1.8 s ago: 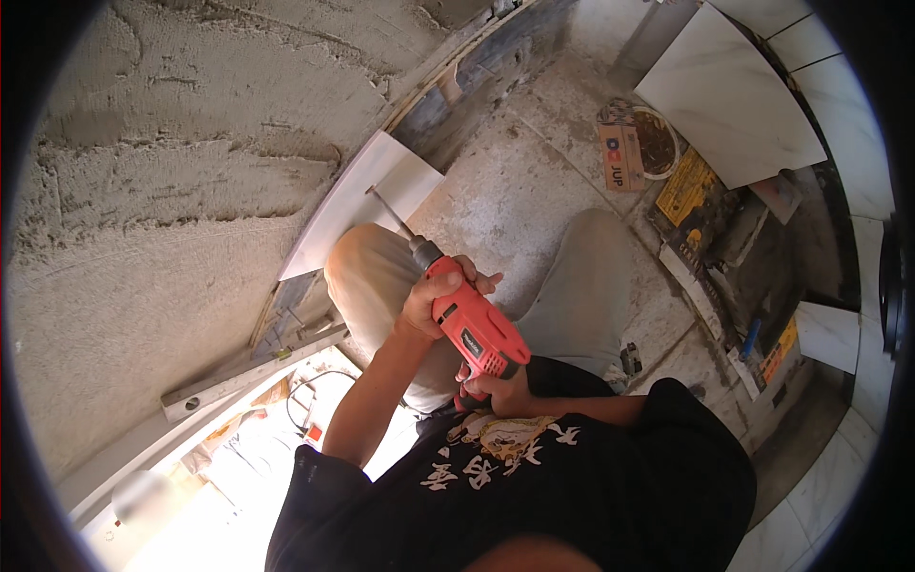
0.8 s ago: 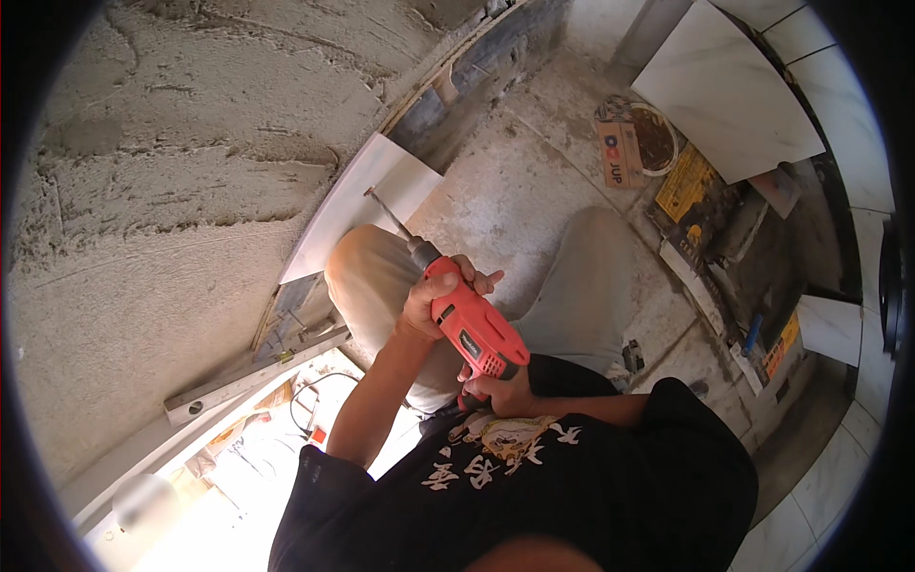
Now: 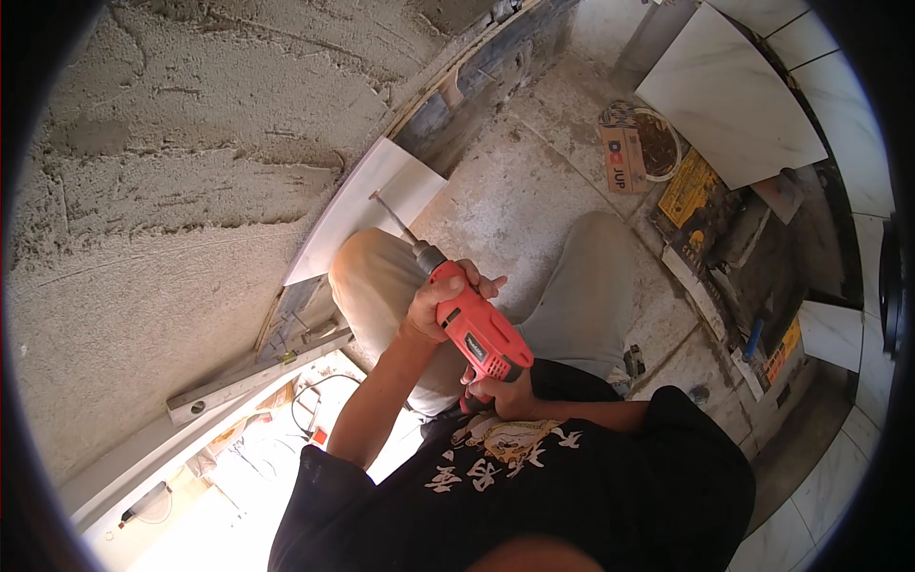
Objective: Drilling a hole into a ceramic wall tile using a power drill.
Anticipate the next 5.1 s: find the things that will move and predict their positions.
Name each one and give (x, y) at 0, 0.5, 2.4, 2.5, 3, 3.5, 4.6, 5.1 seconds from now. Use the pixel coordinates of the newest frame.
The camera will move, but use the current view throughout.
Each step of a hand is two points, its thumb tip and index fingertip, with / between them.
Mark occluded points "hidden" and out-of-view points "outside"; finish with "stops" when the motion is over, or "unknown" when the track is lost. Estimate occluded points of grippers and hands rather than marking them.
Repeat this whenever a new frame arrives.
right hand: (476, 385)/(473, 374) (481, 379)/(476, 367) (490, 378)/(479, 360) (491, 378)/(480, 359) (483, 379)/(475, 353) (485, 378)/(476, 350) (493, 379)/(491, 353) (489, 380)/(485, 354)

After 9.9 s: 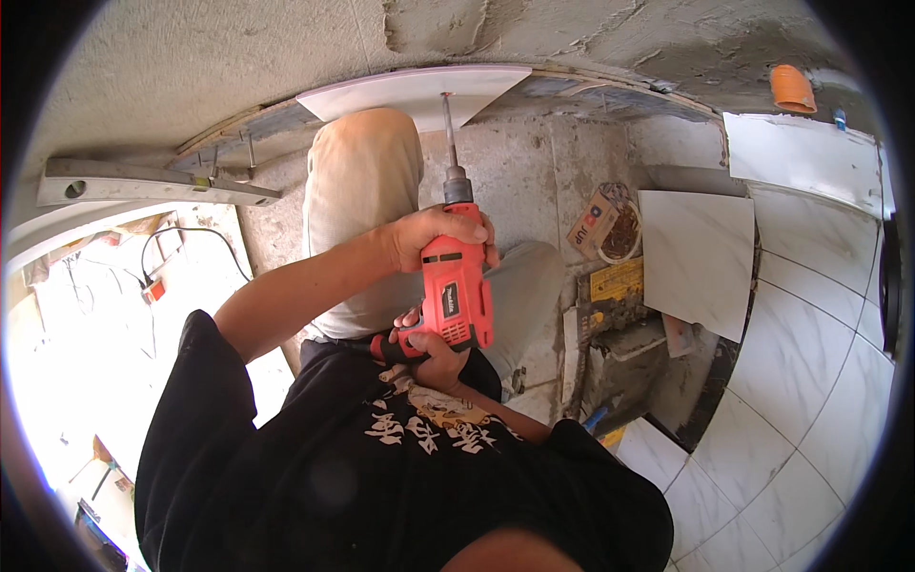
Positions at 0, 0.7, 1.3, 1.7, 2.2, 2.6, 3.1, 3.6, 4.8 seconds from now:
red power drill: (456, 282) (457, 281) (455, 279) (455, 278) (451, 279) (451, 280) (452, 279) (451, 277) (452, 263)
left hand: (482, 233)/(491, 239) (485, 235)/(489, 238) (489, 234)/(488, 237) (486, 232)/(489, 237) (479, 231)/(485, 235) (474, 233)/(484, 236) (476, 232)/(484, 235) (480, 231)/(480, 235) (487, 220)/(481, 223)
right hand: (420, 336)/(421, 313) (424, 336)/(420, 309) (423, 335)/(418, 304) (421, 334)/(417, 307) (415, 333)/(413, 314) (413, 334)/(415, 316) (414, 332)/(416, 313) (417, 331)/(414, 305) (414, 314)/(411, 280)

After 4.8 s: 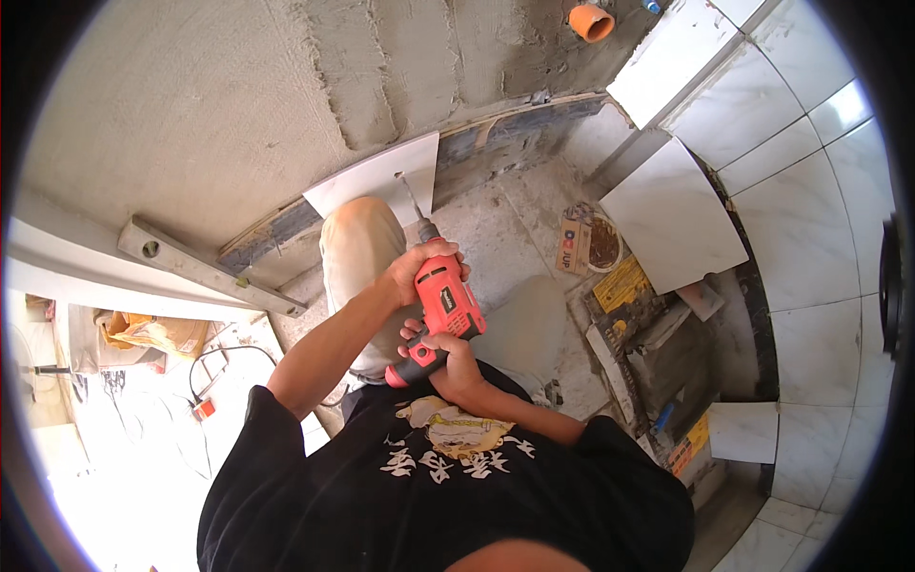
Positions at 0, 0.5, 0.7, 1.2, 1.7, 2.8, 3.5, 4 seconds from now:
red power drill: (445, 292) (487, 290) (495, 287) (485, 288) (478, 292) (482, 298) (485, 298) (477, 307)
left hand: (455, 247)/(456, 256) (471, 241)/(462, 234) (364, 252)/(396, 220) (290, 342)/(294, 362) (346, 324)/(343, 336) (282, 368)/(286, 350) (354, 253)/(343, 278) (468, 246)/(479, 266)
right hand: (428, 341)/(420, 320) (481, 329)/(470, 298) (491, 325)/(479, 291) (489, 324)/(474, 293) (488, 325)/(475, 294) (485, 331)/(471, 310) (477, 340)/(468, 311) (466, 361)/(454, 324)

